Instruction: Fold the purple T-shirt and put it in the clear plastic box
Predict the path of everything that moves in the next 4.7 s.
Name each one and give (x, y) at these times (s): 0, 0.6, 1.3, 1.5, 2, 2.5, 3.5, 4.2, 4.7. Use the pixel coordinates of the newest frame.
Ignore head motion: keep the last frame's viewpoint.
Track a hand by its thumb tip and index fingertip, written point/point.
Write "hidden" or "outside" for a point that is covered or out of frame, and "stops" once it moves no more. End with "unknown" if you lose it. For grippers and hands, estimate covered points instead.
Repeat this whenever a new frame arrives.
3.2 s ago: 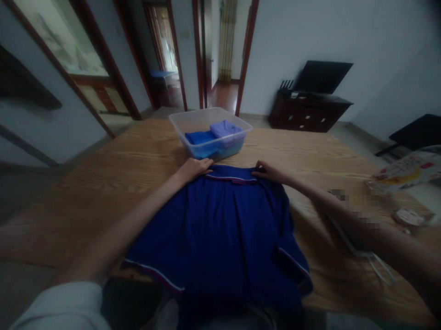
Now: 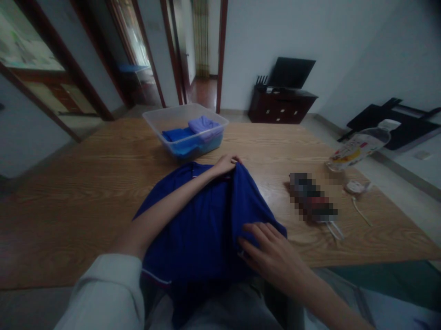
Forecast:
dark blue-purple T-shirt: (210, 227) (210, 228) (213, 228) (212, 227) (208, 230) (210, 235) (222, 230) (228, 227) (224, 232)
left hand: (235, 166)/(241, 164) (243, 167)/(238, 171) (239, 166)/(236, 171) (238, 170)/(237, 169) (232, 163)/(230, 162) unknown
right hand: (247, 251)/(240, 243) (249, 255)/(249, 251) (266, 270)/(255, 268) (281, 276)/(270, 282) (278, 274)/(269, 271) (194, 173)/(189, 171) (188, 170)/(194, 169) (190, 161)/(191, 162) (193, 168)/(191, 166)

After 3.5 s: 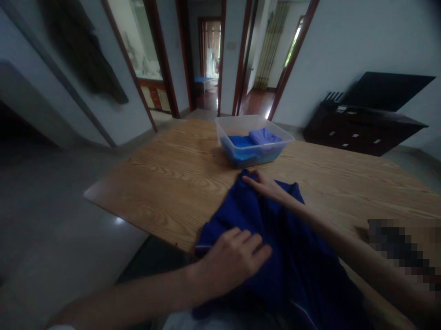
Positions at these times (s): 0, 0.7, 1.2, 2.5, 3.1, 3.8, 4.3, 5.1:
dark blue-purple T-shirt: (272, 249) (276, 249) (272, 252) (266, 261) (270, 257) (267, 243) (268, 249) (261, 247)
left hand: (255, 252)/(263, 248) (263, 266)/(273, 257) (226, 258)/(221, 243) (184, 274)/(188, 276) (192, 274)/(196, 274) (233, 201)/(226, 201) (212, 227)/(210, 229) (195, 218)/(191, 219)
right hand: (244, 177)/(247, 177) (244, 168)/(244, 170) (246, 176)/(244, 173) (214, 218)/(214, 221) (212, 228)/(205, 222) (224, 270)/(223, 270) (244, 172)/(246, 169) (243, 175)/(247, 176)

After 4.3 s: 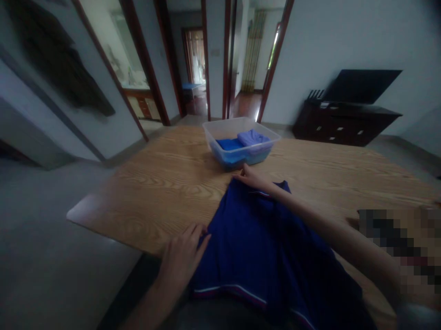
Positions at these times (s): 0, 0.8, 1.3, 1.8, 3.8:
dark blue-purple T-shirt: (265, 252) (258, 250) (260, 246) (257, 248) (271, 230)
left hand: (206, 235)/(205, 237) (189, 227)/(184, 229) (228, 244)/(235, 223) (240, 189)/(233, 185) (244, 173)/(241, 169)
right hand: (235, 175)/(238, 171) (235, 178)/(239, 178) (285, 178)/(284, 173) (282, 192)/(276, 193) (331, 172)/(334, 172)

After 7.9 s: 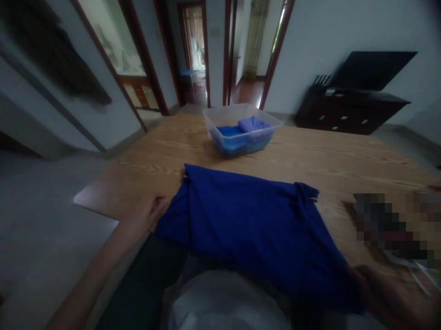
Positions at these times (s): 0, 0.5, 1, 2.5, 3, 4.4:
dark blue-purple T-shirt: (252, 229) (246, 229) (249, 216) (252, 207) (247, 208) (244, 214)
left hand: (168, 200)/(167, 199) (201, 177)/(201, 171) unknown

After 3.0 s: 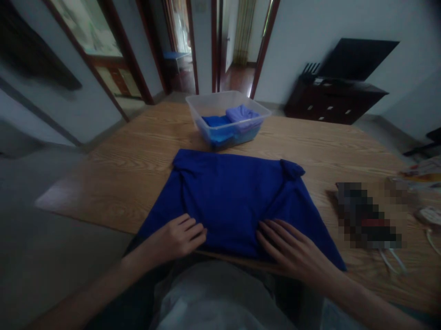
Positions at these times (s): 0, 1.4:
left hand: (197, 234)/(204, 235) (191, 161)/(189, 158)
right hand: (278, 248)/(257, 236) (295, 171)/(286, 167)

